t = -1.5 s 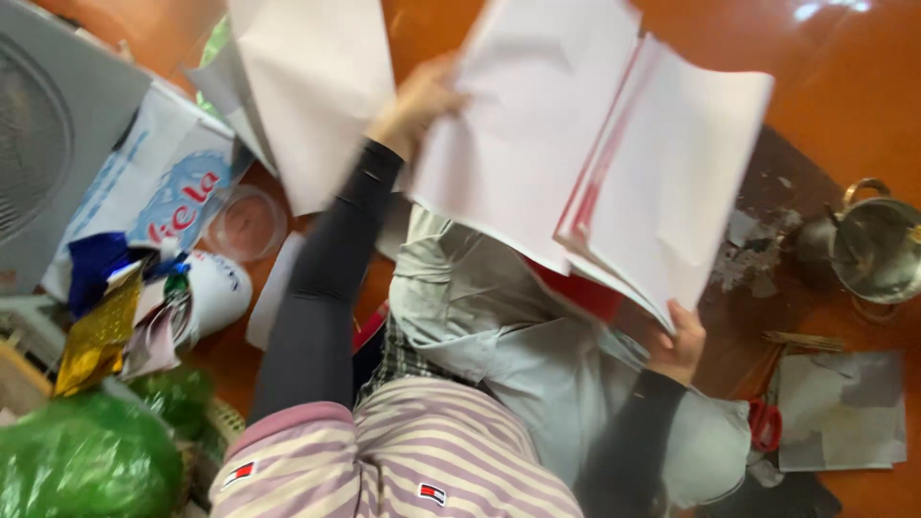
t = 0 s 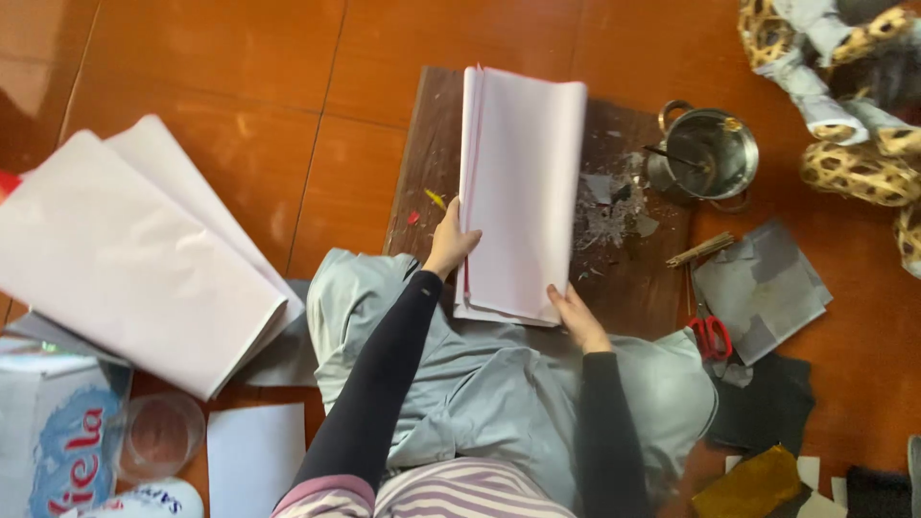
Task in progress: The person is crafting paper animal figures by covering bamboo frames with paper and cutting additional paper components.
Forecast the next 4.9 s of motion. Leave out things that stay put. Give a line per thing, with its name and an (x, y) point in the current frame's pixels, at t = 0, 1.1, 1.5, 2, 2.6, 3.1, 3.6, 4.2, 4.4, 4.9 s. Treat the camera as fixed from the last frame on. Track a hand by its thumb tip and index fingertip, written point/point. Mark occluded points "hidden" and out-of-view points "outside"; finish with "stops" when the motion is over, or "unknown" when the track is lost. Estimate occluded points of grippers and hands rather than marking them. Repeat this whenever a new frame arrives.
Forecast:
thick folded stack of red-and-white paper: (520, 194) (527, 214) (559, 156) (634, 304) (874, 454) (902, 461) (906, 463) hidden hidden hidden
thin folded red-and-white paper sheets: (148, 256) (148, 256) (148, 256) (148, 256) (148, 256) (148, 256) (148, 256) (148, 256) (148, 256) (206, 258)
left hand: (479, 234)/(455, 198) (486, 264)/(484, 254) (489, 253)/(484, 257) (598, 317)/(595, 312) outside/(644, 503) (623, 509)/(621, 506) (595, 511)/(603, 504) (457, 468)/(463, 459) (256, 332)/(263, 323) (229, 342)/(191, 349)
right hand: (552, 285)/(550, 273) (572, 289)/(590, 255) (594, 332)/(595, 300) (628, 423)/(625, 402) outside/(785, 504) (835, 509)/(830, 501) (868, 501)/outside (486, 396)/(469, 390) (417, 456)/(411, 460) (457, 428)/(444, 434)

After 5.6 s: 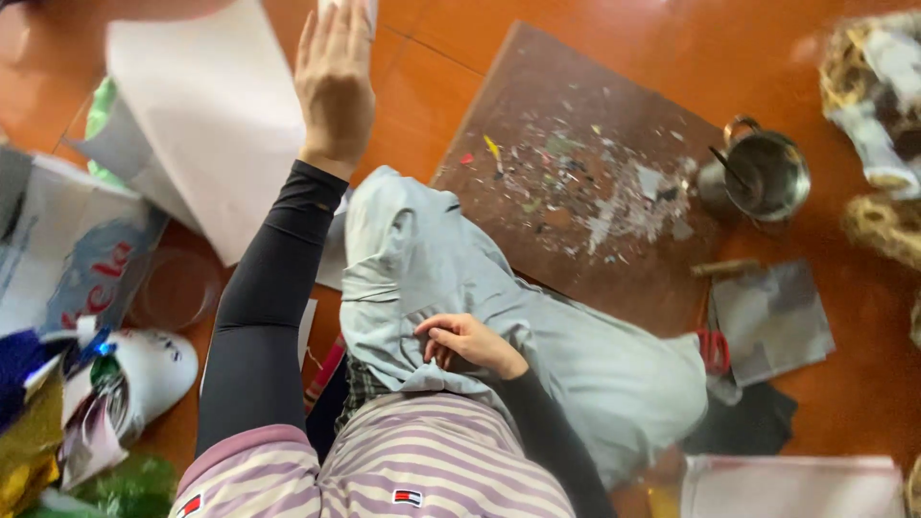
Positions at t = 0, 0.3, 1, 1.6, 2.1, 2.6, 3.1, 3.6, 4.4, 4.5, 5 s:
thin folded red-and-white paper sheets: (350, 14) (525, 64) (545, 140) (568, 150) (587, 148) (592, 161) (576, 144) (578, 150) (537, 111) (536, 107) (568, 130)
left hand: (354, 48)/outside (465, 138)/(482, 120) (534, 248)/(532, 244) (501, 185)/(494, 169) (538, 198)/(541, 197) (526, 199)/(522, 191) (522, 192)/(524, 184) (508, 192)/(509, 179) (475, 198)/(474, 189) (487, 198)/(484, 190) (441, 173)/(414, 158)
right hand: (431, 333)/(417, 335) (438, 332)/(422, 339) (538, 222)/(536, 211) (597, 233)/(610, 206) (546, 213)/(550, 203) (652, 261)/(644, 258) (522, 248)/(569, 204) (629, 237)/(624, 240) (669, 160)/(698, 138) (631, 187)/(659, 172) (609, 255)/(622, 237)

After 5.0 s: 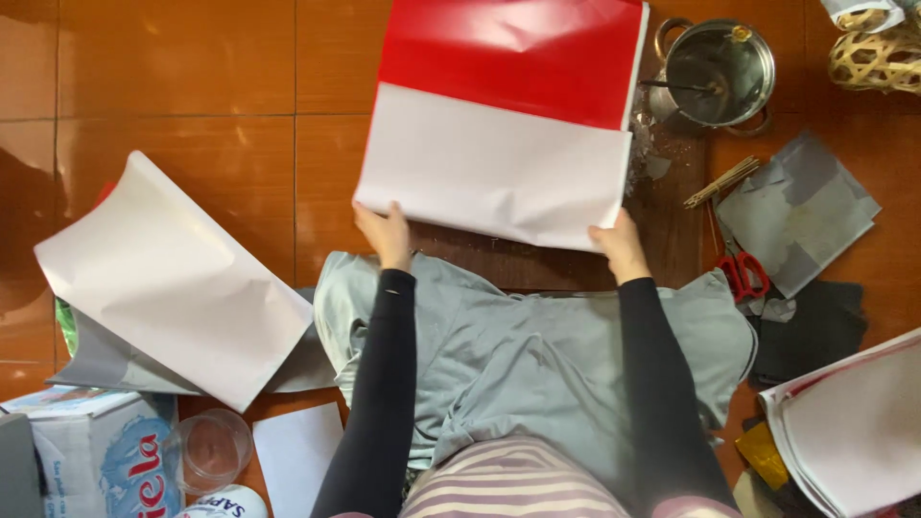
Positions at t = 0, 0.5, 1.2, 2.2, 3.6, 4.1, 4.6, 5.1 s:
thin folded red-and-white paper sheets: (504, 115) (519, 112) (511, 109) (511, 107) (505, 123) (509, 114) (521, 118) (514, 134)
left hand: (392, 201)/(361, 195) (388, 202)/(380, 199) (383, 202)/(374, 195) (500, 231)/(491, 195) (422, 238)/(417, 176) (385, 216)/(416, 186) (489, 210)/(495, 172) (512, 229)/(512, 194)
right hand: (590, 227)/(599, 203) (632, 220)/(646, 209) (621, 221)/(627, 207) (624, 224)/(631, 210) (595, 252)/(620, 225) (588, 259)/(612, 238) (584, 256)/(606, 261) (560, 102)/(573, 105)

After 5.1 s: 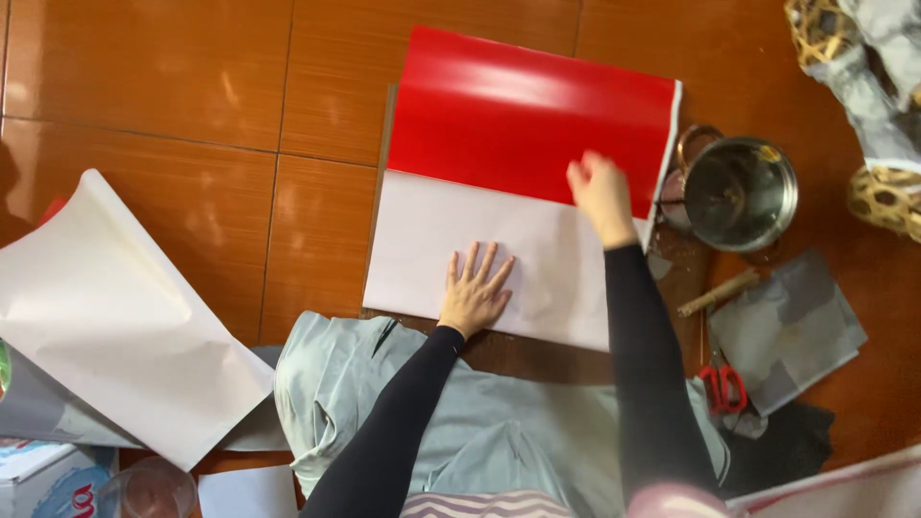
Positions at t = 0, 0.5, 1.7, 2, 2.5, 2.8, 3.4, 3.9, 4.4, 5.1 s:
thin folded red-and-white paper sheets: (518, 193) (517, 177) (521, 187) (496, 211) (509, 240) (510, 239) (510, 231) (507, 224) (523, 230) (513, 238)
left hand: (507, 293)/(510, 256) (501, 280)/(501, 244) (508, 290)/(511, 254) (512, 291)/(516, 251) (490, 288)/(492, 276) (495, 314)/(488, 290) (461, 287)/(461, 292) (465, 289)/(463, 296) (471, 287)/(469, 293) (518, 204)/(510, 165)
right hand: (570, 164)/(583, 167) (700, 82)/(726, 74) (698, 104)/(692, 95) (614, 262)/(615, 262) (614, 315)/(616, 310) (619, 311)/(619, 308) (628, 308)/(633, 306) (633, 304)/(647, 298) (571, 305)/(577, 303) (500, 305)/(517, 304)

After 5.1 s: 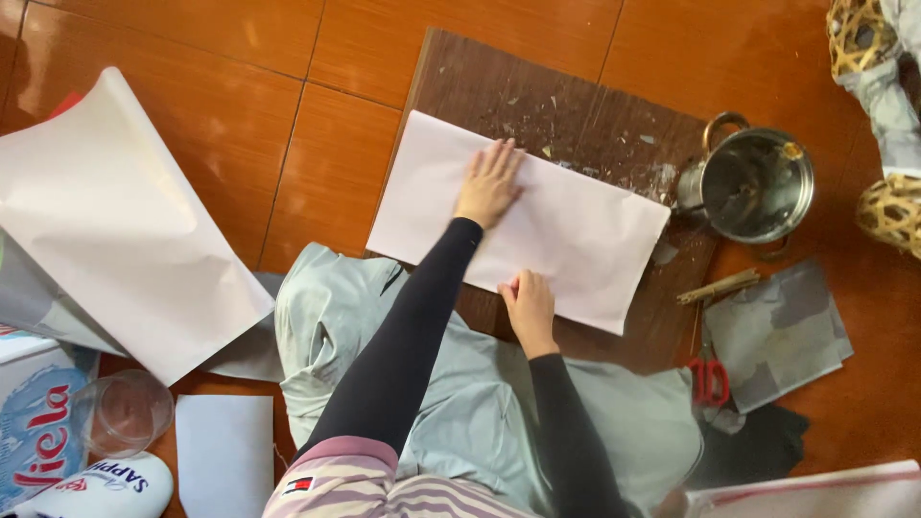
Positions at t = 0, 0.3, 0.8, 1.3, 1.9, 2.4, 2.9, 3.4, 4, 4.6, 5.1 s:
thick folded stack of red-and-white paper: (813, 496) (813, 496) (813, 496) (813, 496) (813, 496) (813, 496) (813, 496) (813, 496) (813, 496) outside outside
thin folded red-and-white paper sheets: (518, 220) (517, 215) (505, 206) (516, 213) (516, 218) (525, 218) (559, 235) (557, 230) (554, 230) stops
left hand: (525, 188)/(521, 148) (494, 162)/(490, 123) (472, 161)/(471, 119) (467, 160)/(449, 107) (425, 240)/(403, 201) (402, 223)/(399, 216) (438, 240)/(437, 228) (436, 234)/(431, 223) (437, 222)/(433, 216) stops
right hand: (499, 286)/(516, 286) (498, 272)/(516, 274) (498, 162)/(517, 132) (630, 197)/(669, 181) (574, 276)/(610, 252) (611, 298)/(611, 308) (717, 432)/(737, 435) outside outside outside outside

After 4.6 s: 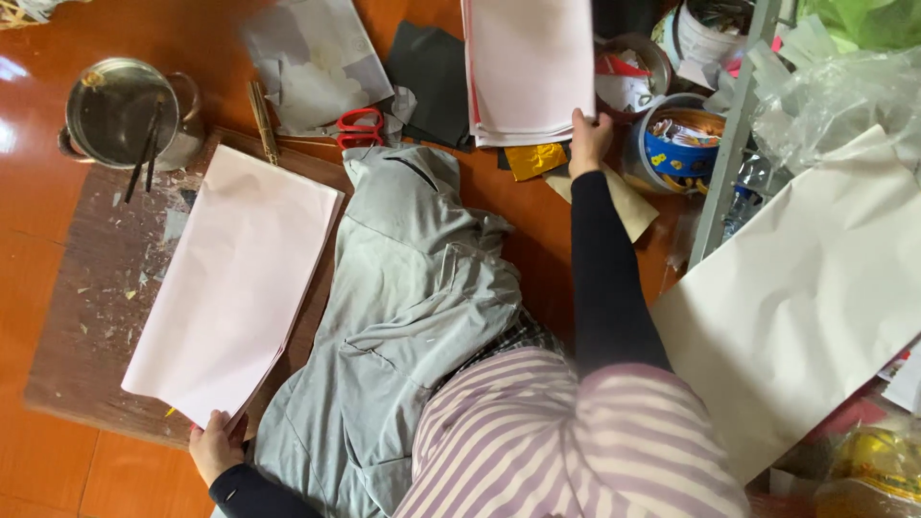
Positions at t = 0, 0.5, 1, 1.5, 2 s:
right hand: (578, 103)/(594, 105) (591, 60)/(588, 61) (574, 174)/(579, 165) (666, 182)/(697, 183) (635, 188)/(674, 180)

